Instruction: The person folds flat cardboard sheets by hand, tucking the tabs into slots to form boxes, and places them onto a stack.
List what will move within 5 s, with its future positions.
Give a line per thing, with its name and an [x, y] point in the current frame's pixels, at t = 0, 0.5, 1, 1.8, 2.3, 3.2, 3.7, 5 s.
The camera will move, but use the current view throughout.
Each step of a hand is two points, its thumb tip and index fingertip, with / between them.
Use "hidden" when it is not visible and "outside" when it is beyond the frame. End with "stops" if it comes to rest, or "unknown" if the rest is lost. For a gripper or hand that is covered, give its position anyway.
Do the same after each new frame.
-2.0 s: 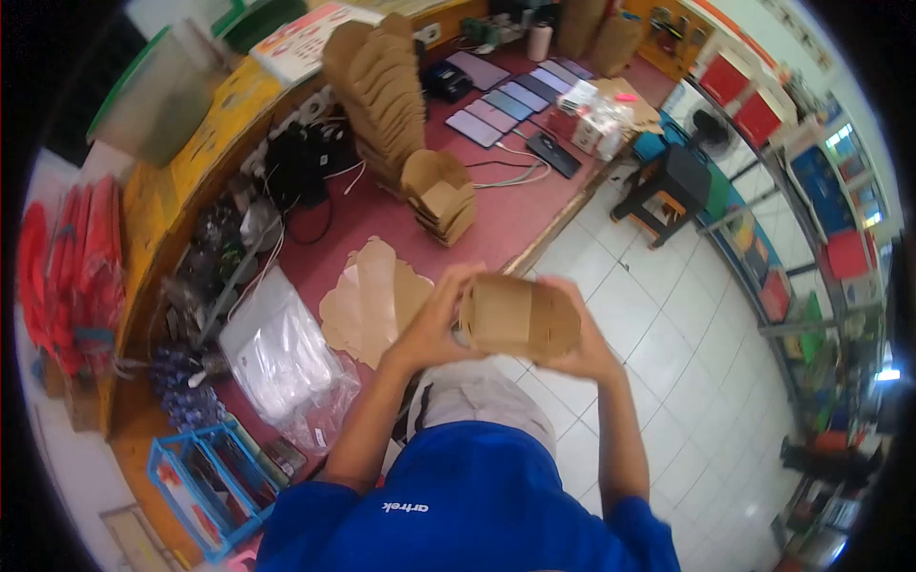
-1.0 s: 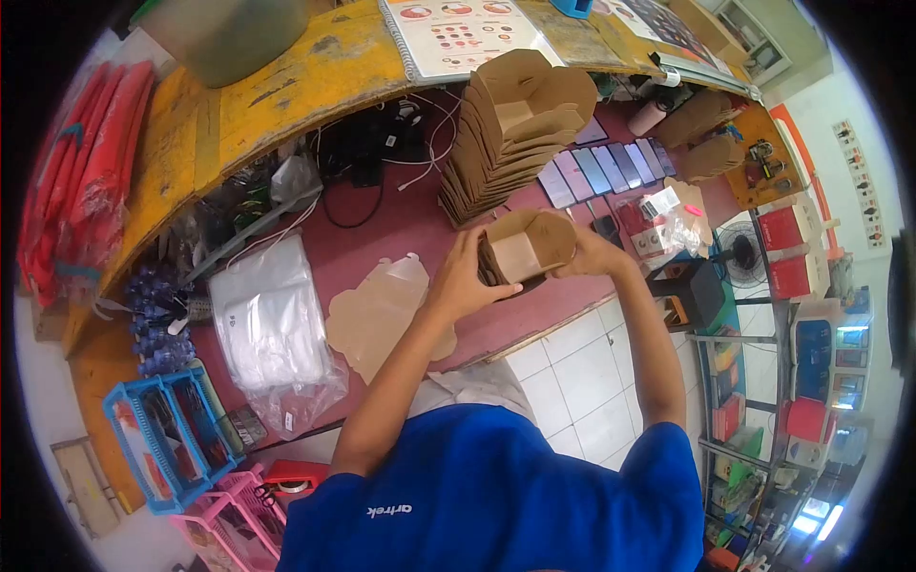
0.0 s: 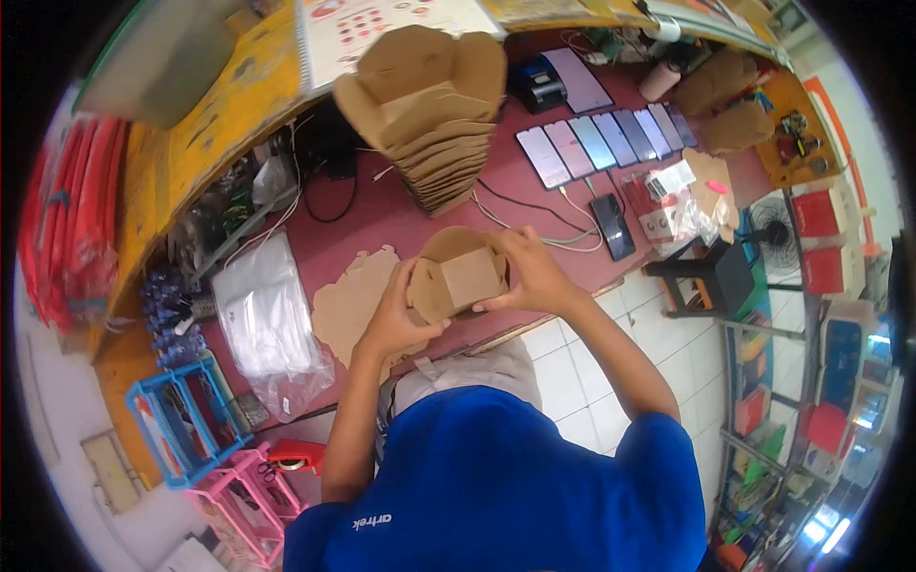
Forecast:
die-cut brown cardboard sheet: [359, 303] [359, 303] [359, 303] [359, 303] [359, 303] [359, 303] [359, 303] [367, 326]
left hand: [445, 320]/[423, 251] [435, 321]/[416, 252] [434, 324]/[416, 272] [442, 318]/[428, 252] [453, 316]/[426, 249] [465, 308]/[421, 258] [436, 286]/[423, 277] [353, 317]/[329, 284]
right hand: [487, 303]/[485, 230] [497, 313]/[489, 234] [503, 297]/[485, 232] [512, 292]/[501, 277] [508, 294]/[495, 270] [501, 284]/[494, 231] [500, 282]/[490, 249] [402, 353]/[426, 325]

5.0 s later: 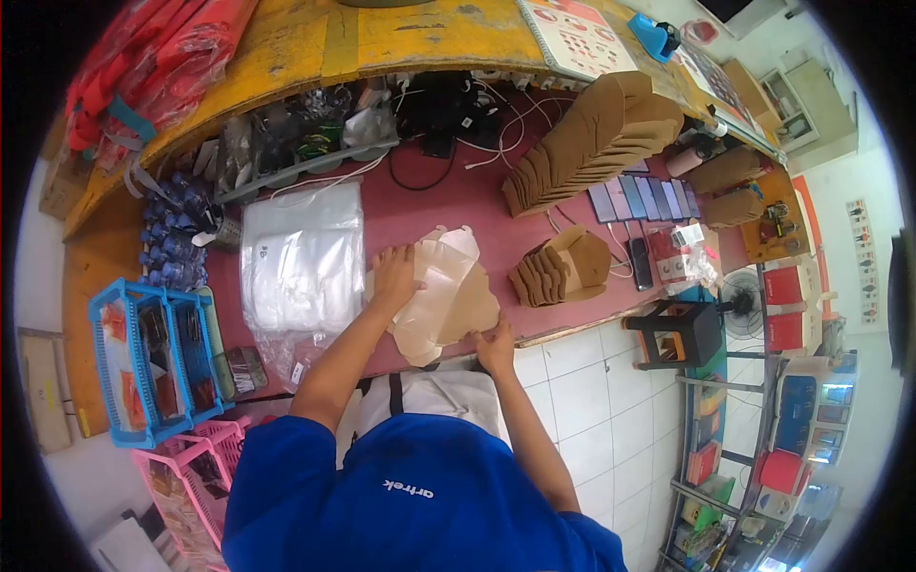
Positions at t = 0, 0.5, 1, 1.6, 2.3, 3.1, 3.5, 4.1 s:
die-cut brown cardboard sheet: [437, 296] [435, 289] [449, 286] [531, 363] [535, 389] [542, 390] [588, 389] [586, 386]
left hand: [424, 283]/[411, 243] [412, 246]/[406, 236] [390, 259]/[391, 256] [496, 312]/[512, 282] [514, 339]/[533, 313] [516, 341]/[536, 314] [543, 323]/[553, 284] [543, 361]/[561, 352]
right hand: [472, 328]/[501, 305] [476, 325]/[497, 306] [498, 333]/[515, 309] [592, 376]/[601, 361] [597, 389]/[594, 377] [605, 399]/[598, 386] [619, 415]/[619, 406] [585, 431]/[626, 416]

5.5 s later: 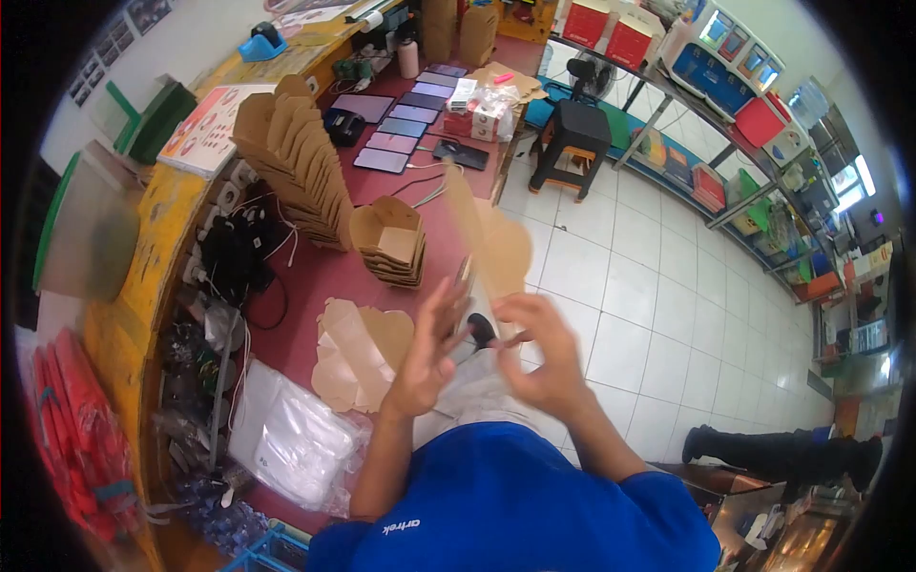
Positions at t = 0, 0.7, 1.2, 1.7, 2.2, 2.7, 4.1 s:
die-cut brown cardboard sheet: [484, 257] [479, 278] [535, 274] [550, 313] [529, 336] [518, 338] [492, 349]
left hand: [456, 336]/[443, 286] [393, 318]/[401, 289] [422, 306]/[403, 277] [507, 329]/[524, 305] [507, 339]/[520, 328] [512, 352]/[519, 334] [492, 361]/[493, 334]
right hand: [508, 338]/[504, 302] [580, 284]/[589, 251] [593, 287]/[594, 263] [543, 363]/[525, 340] [528, 391]/[535, 357] [523, 388]/[526, 352] [501, 388]/[498, 355]

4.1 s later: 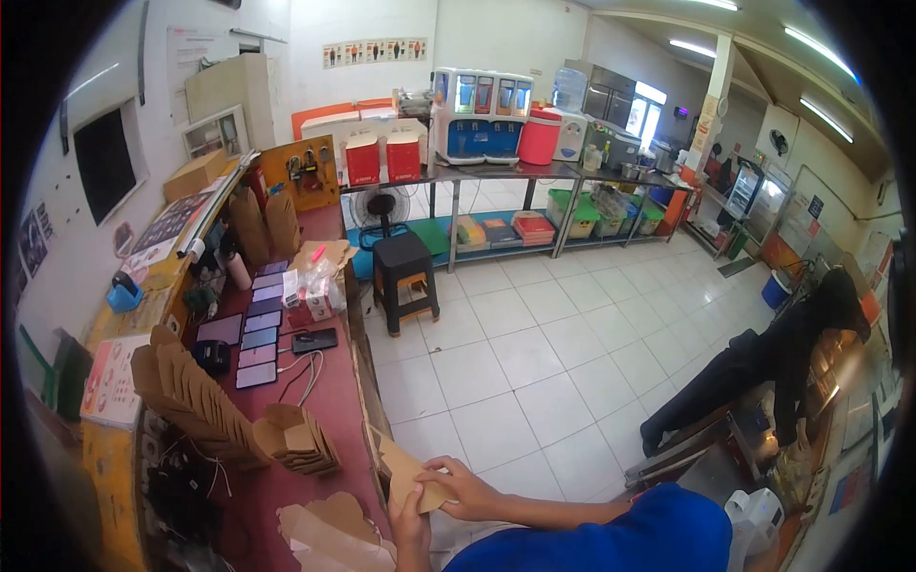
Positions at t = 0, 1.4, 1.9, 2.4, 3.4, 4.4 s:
die-cut brown cardboard sheet: [411, 475] [474, 441] [440, 436] [447, 467] [411, 407] [439, 453]
left hand: [417, 483]/[406, 465] [458, 458]/[448, 438] [436, 451]/[435, 430] [390, 455]/[379, 436] [406, 441]/[410, 425] [391, 435]/[371, 415]
right hand: [439, 497]/[417, 476] [513, 463]/[518, 432] [460, 464]/[455, 442] [492, 416]/[485, 404] [434, 464]/[421, 439] [491, 431]/[481, 421]

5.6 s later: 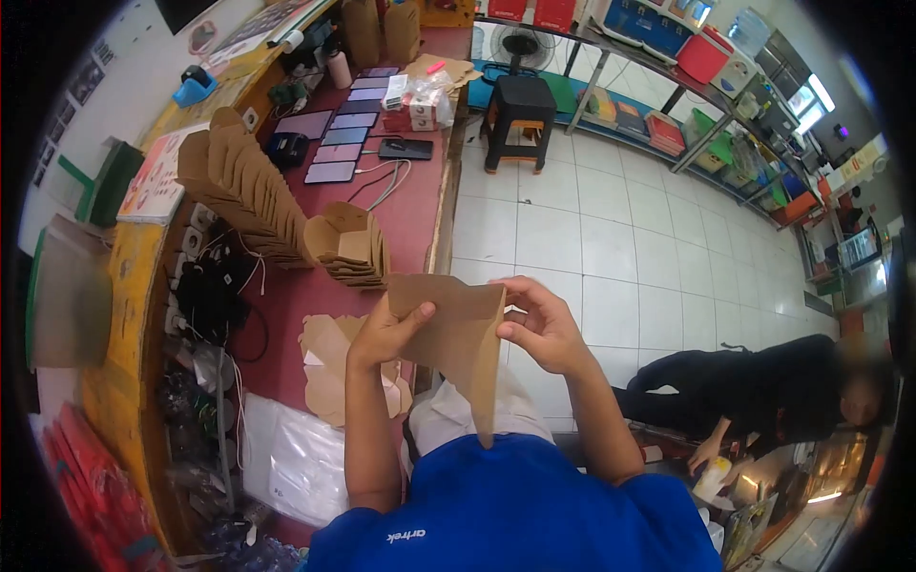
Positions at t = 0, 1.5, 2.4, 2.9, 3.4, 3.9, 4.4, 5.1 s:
die-cut brown cardboard sheet: [455, 332] [325, 114] [350, 130] [448, 385] [383, 410] [374, 409] [359, 374] [357, 337]
tall stack of cardboard boxes: [243, 189] [243, 189] [243, 189] [263, 357] [276, 373] [228, 364] [217, 250] [230, 223]
left hand: [433, 301]/[441, 286] [336, 124]/[328, 123] [369, 132]/[346, 150] [495, 358]/[492, 386] [395, 408]/[378, 421] [387, 403]/[373, 407] [380, 369]/[368, 377] [392, 340]/[376, 356]
right hand: [499, 321]/[495, 291] [365, 97]/[354, 91] [376, 96]/[360, 101] [291, 347]/[243, 370] [286, 351]/[240, 375] [257, 330]/[200, 335] [274, 262]/[233, 254] [289, 244]/[264, 249]

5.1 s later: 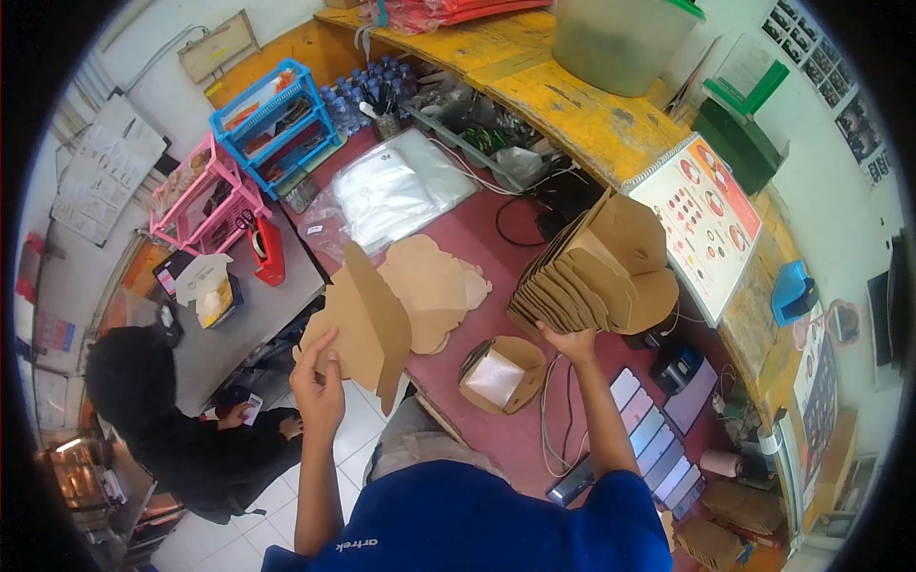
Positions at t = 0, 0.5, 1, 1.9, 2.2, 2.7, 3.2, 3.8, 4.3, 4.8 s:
die-cut brown cardboard sheet: [361, 326] [379, 325] [377, 335] [337, 401] [346, 394] [349, 399] [373, 411] [363, 412] [367, 422] [353, 400]
left hand: [331, 349]/[333, 328] [345, 358]/[330, 327] [341, 387]/[290, 351] [356, 428]/[350, 395] [383, 442]/[382, 414] [371, 441]/[359, 403] [376, 445]/[374, 404] [373, 468]/[382, 430] [384, 479]/[396, 452] [377, 461]/[381, 442]
right hand: [538, 321]/[553, 293] [565, 345]/[619, 319] [425, 440]/[437, 411] [398, 456]/[403, 439] [416, 439]/[429, 428] [434, 463]/[435, 451] [433, 465]/[438, 460] [428, 459]/[433, 458] [417, 452]/[421, 450] [422, 451]/[424, 450]

